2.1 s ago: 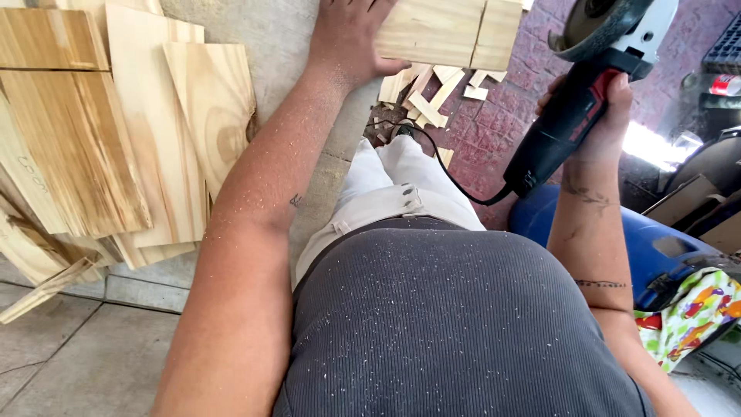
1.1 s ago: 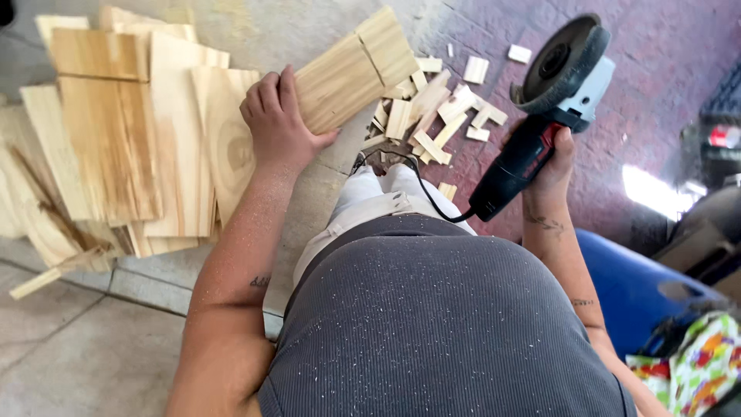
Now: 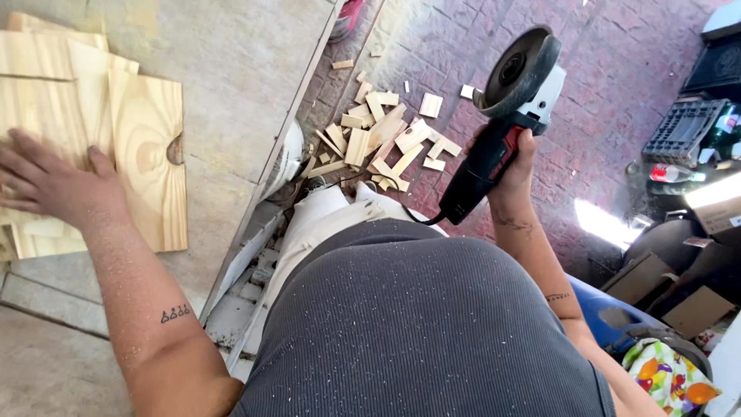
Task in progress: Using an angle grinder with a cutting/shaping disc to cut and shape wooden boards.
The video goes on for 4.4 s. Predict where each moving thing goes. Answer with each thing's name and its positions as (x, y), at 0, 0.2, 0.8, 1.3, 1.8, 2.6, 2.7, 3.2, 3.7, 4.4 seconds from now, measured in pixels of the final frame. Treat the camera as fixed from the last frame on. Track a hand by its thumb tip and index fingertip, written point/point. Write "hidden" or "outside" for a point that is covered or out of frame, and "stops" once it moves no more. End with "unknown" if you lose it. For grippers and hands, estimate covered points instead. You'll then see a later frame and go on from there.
angle grinder: (505, 127) (505, 119) (450, 125) (468, 121) (457, 138) (415, 105) (409, 101) (404, 91) stops
wide pine board with two small knots: (41, 130) (32, 115) (6, 92) stops
long pine board with one large knot: hidden hidden outside outside (258, 4) (307, 46) (305, 45) (305, 40) stops
left hand: (93, 150)/(9, 134) (96, 140)/(12, 119) outside outside (335, 27)/outside (300, 80)/(302, 17) (301, 81)/(302, 17) (304, 75)/(300, 10) stops
right hand: (527, 132)/(483, 130) (528, 126)/(488, 122) (460, 127)/(446, 126) (474, 124)/(468, 122) (466, 141)/(444, 139) (427, 107)/(399, 121) (422, 101)/(395, 117) (420, 80)/(394, 103) (420, 72)/(393, 97) (416, 78)/(393, 99)

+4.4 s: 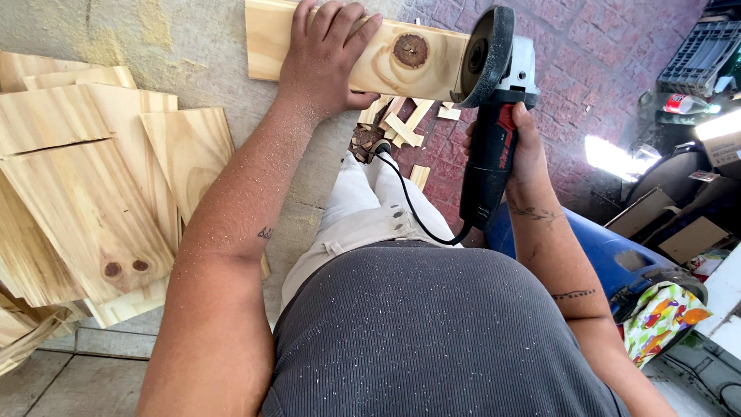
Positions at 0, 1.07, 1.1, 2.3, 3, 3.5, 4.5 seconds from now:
angle grinder: (498, 110) (493, 102) (493, 102) (478, 136) (527, 114) (549, 127) (553, 154)
long pine board with one large knot: (382, 54) (380, 52) (381, 52) (382, 53) (382, 59) (332, 61) (334, 46)
left hand: (376, 97)/(376, 18) (374, 94)/(374, 17) (374, 94)/(374, 17) (374, 91)/(374, 12) (369, 97)/(371, 22) (333, 97)/(286, 28) (529, 162)/(501, 157)
right hand: (520, 107)/(478, 118) (517, 97)/(477, 111) (517, 98)/(476, 111) (496, 135)/(465, 145) (549, 122)/(503, 119) (571, 141)/(519, 129) (561, 162)/(550, 149)

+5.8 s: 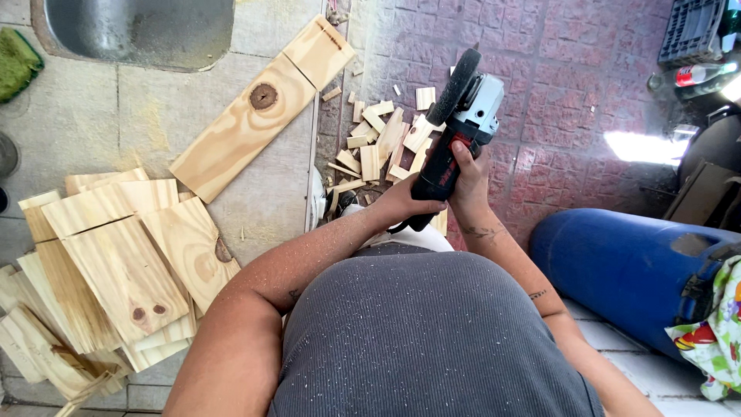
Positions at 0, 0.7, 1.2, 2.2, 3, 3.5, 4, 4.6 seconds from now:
angle grinder: (459, 133) (436, 127) (433, 131) (429, 131) (431, 137) (412, 131) (389, 153) (325, 337)
left hand: (448, 206)/(437, 184) (430, 207)/(414, 179) (427, 209)/(411, 180) (427, 206)/(404, 179) (426, 207)/(402, 174) (419, 204)/(394, 171) (435, 214)/(395, 193) (412, 289)/(378, 283)
right hand: (452, 138)/(450, 134) (428, 140)/(426, 130) (422, 146)/(417, 134) (411, 154)/(422, 137) (403, 165)/(420, 133) (400, 165)/(402, 127) (399, 190)/(382, 158) (354, 348)/(330, 337)

